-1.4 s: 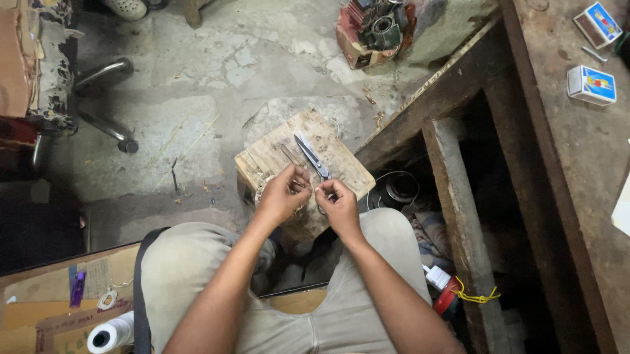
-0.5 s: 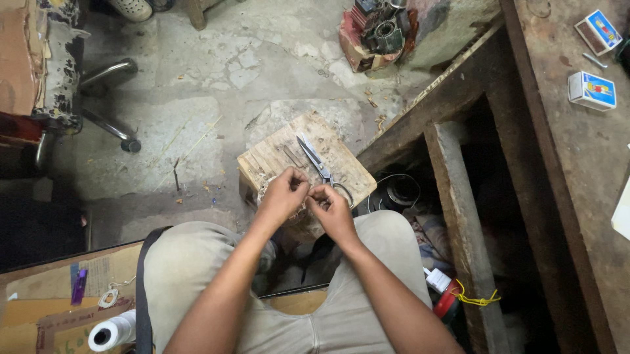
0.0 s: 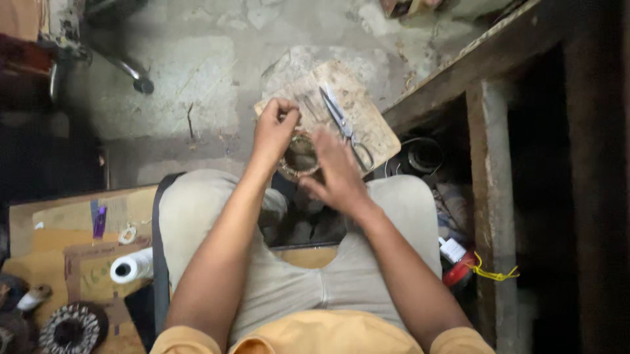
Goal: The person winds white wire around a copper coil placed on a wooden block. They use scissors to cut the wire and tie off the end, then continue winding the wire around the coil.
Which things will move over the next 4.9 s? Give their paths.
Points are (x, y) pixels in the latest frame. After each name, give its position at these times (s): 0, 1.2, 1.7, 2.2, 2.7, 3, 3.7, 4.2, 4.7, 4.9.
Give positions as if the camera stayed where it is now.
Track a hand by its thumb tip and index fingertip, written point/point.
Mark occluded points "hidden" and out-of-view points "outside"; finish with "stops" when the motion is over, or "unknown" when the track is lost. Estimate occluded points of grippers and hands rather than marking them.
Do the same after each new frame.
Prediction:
thin white-sleeved wire: (297, 128) (329, 151) (323, 158) (326, 154) (325, 147) (320, 151) (338, 146) stops
left hand: (296, 110)/(295, 108) (325, 152)/(323, 144) (321, 135)/(322, 135) (320, 133)/(321, 133) (316, 129)/(326, 129) (315, 128)/(324, 127) (327, 130)/(334, 128) (333, 143)/(335, 138) (335, 150)/(336, 144) (332, 141)/(335, 136)
right hand: (304, 180)/(317, 136) (331, 157)/(335, 153) (325, 159)/(336, 163) (328, 158)/(336, 170) (334, 155)/(337, 157) (324, 164)/(330, 167) (338, 152)/(348, 144) (335, 155)/(340, 150) (347, 151)/(347, 151) (350, 149)/(349, 151)

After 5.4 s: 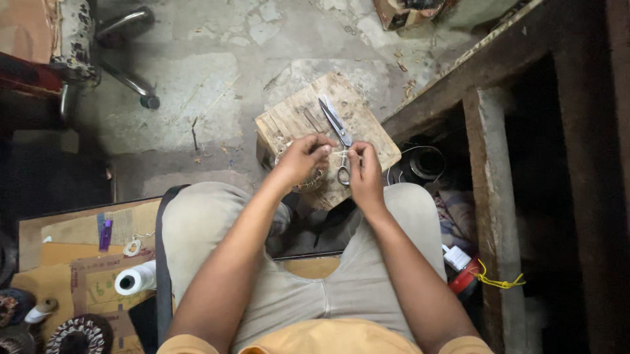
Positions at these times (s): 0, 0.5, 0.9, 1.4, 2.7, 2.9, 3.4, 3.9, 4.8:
thin white-sleeved wire: (340, 153) (339, 147) (336, 151) (328, 150) (327, 152) (325, 153) (329, 151) (329, 155) (324, 164)
left hand: (330, 148)/(335, 146) (329, 148)/(334, 142) (329, 147)/(332, 140) (323, 139)/(328, 136) (326, 145)/(331, 145) (326, 144)/(331, 145) (325, 142)/(328, 142) (323, 141)/(327, 141) (316, 138)/(324, 138)
right hand: (351, 150)/(353, 149) (354, 153)/(364, 131) (330, 158)/(337, 143) (334, 156)/(329, 157) (328, 158)/(331, 148) (327, 160)/(330, 153) (341, 150)/(332, 145) (335, 153)/(333, 151) (326, 163)/(330, 161)

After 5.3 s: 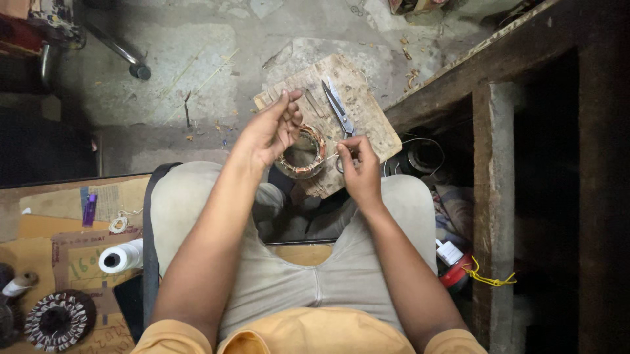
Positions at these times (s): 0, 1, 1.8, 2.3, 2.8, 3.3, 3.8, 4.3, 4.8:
large metal scissors: (348, 126) (348, 126) (348, 126) (348, 126) (348, 126) (348, 126) (349, 126) (360, 129) (328, 151)
thin white-sleeved wire: (330, 156) (314, 154) (328, 148) (331, 143) (331, 140) (334, 136) (330, 134) (308, 105) (293, 93)
left hand: (286, 91)/(300, 93) (275, 96)/(280, 90) (289, 105)/(280, 101) (325, 137)/(323, 139) (327, 138)/(331, 127) (332, 141)/(340, 123) (334, 140)/(346, 119) (314, 113)/(320, 85) (295, 97)/(295, 66)
right hand: (339, 147)/(343, 145) (318, 165)/(324, 165) (339, 146)/(338, 143) (337, 145)/(337, 142) (336, 146)/(336, 144) (347, 140)/(342, 139) (347, 167)/(358, 149) (392, 159)/(361, 165) (387, 164)/(345, 189)

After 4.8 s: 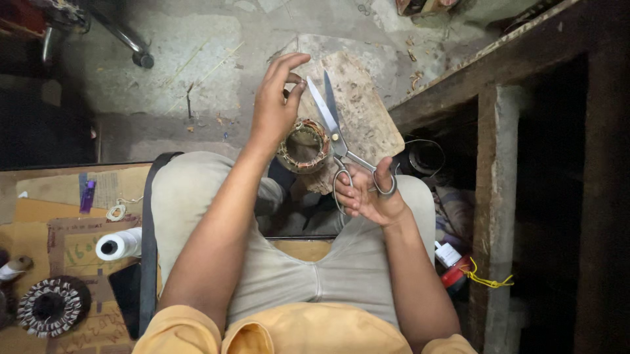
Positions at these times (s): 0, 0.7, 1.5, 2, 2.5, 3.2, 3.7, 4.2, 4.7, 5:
large metal scissors: (338, 142) (337, 137) (337, 136) (336, 136) (350, 127) (361, 134) (363, 123) (359, 120) stops
thin white-sleeved wire: (303, 84) (314, 85) (313, 83) (313, 86) (318, 96) (267, 78) (232, 65) (295, 100) (328, 141) (328, 139)
left hand: (305, 88)/(307, 56) (313, 95)/(322, 64) (313, 96)/(322, 65) (312, 99)/(324, 68) (319, 103)/(327, 68) (173, 67)/(123, 0) (231, 64)/(224, 42) (295, 94)/(298, 80) (321, 138)/(323, 129) (326, 138)/(326, 130)
right hand: (394, 159)/(350, 182) (387, 153)/(350, 177) (386, 148)/(353, 174) (384, 148)/(352, 173) (393, 142)/(359, 164) (347, 156)/(371, 156) (363, 154)/(374, 138) (361, 150)/(367, 136) (329, 148)/(336, 134) (332, 144)/(336, 138)

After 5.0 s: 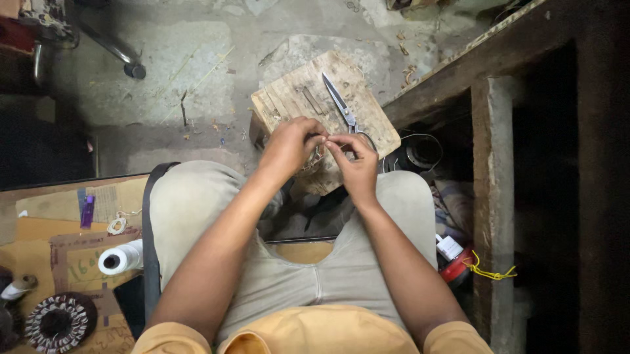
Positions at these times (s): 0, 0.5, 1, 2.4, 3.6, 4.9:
thin white-sleeved wire: (324, 141) (329, 141) (324, 141) (325, 163) (333, 153) (331, 148)
small bundle of white sleeving: (117, 226) (117, 226) (117, 226) (117, 226) (338, 141) (331, 145)
left hand: (322, 140)/(321, 132) (327, 141)/(326, 133) (323, 144)/(318, 129) (114, 196)/(110, 191) (326, 142)/(334, 139) (329, 148)/(328, 148)
right hand: (329, 145)/(332, 139) (333, 145)/(336, 138) (331, 144)/(330, 139) (332, 144)/(333, 143) (345, 152)/(337, 152) (335, 152)/(331, 151)

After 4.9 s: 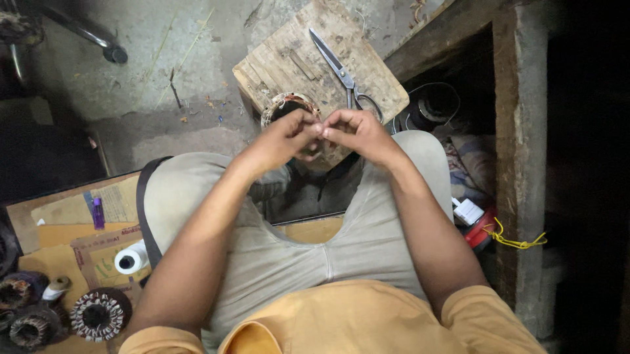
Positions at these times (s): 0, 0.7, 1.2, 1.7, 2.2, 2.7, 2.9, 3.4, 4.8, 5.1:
thin white-sleeved wire: (322, 129) (320, 127) (321, 127) (321, 123) (322, 120) (322, 113) (322, 115) (320, 120) (321, 115) (318, 112)
small bundle of white sleeving: (316, 130) (315, 131) (316, 129) (317, 129) (314, 123) (314, 113) (315, 109) (311, 112) stops
left hand: (318, 129)/(319, 128) (315, 132)/(319, 133) (314, 131)/(319, 131) (322, 131)/(321, 135) (318, 124)/(314, 121) (314, 114)/(311, 115) (314, 110)/(316, 110) (310, 114)/(312, 118) (310, 103)/(312, 102) (306, 101)/(309, 101)
right hand: (325, 133)/(322, 132) (328, 125)/(322, 123) (329, 126)/(322, 122) (331, 126)/(326, 118) (331, 127)/(330, 116) (333, 126)/(330, 113) (334, 125)/(328, 115) (330, 129)/(327, 120) (333, 118)/(324, 121) (328, 118)/(324, 116)

